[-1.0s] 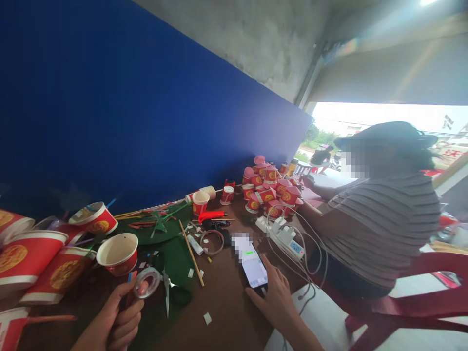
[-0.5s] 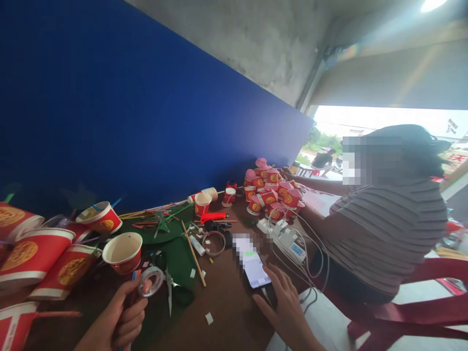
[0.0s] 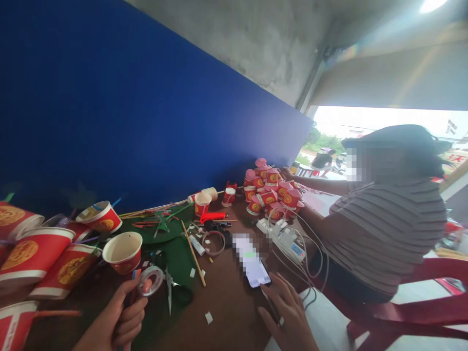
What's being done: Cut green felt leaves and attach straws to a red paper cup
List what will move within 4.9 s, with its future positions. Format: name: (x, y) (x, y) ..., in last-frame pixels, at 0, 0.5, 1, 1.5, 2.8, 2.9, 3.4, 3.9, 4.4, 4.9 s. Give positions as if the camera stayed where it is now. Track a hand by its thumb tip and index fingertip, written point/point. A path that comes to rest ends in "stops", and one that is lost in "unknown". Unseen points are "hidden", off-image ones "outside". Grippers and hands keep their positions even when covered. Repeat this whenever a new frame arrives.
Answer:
right hand: (263, 307)/(261, 287) (255, 292)/(255, 273) (253, 278)/(254, 260) (249, 273)/(251, 251) (261, 297)/(258, 282) (258, 293)/(255, 278) (253, 274)/(253, 257) (263, 300)/(258, 287) (253, 285)/(250, 269) (252, 275)/(250, 259)

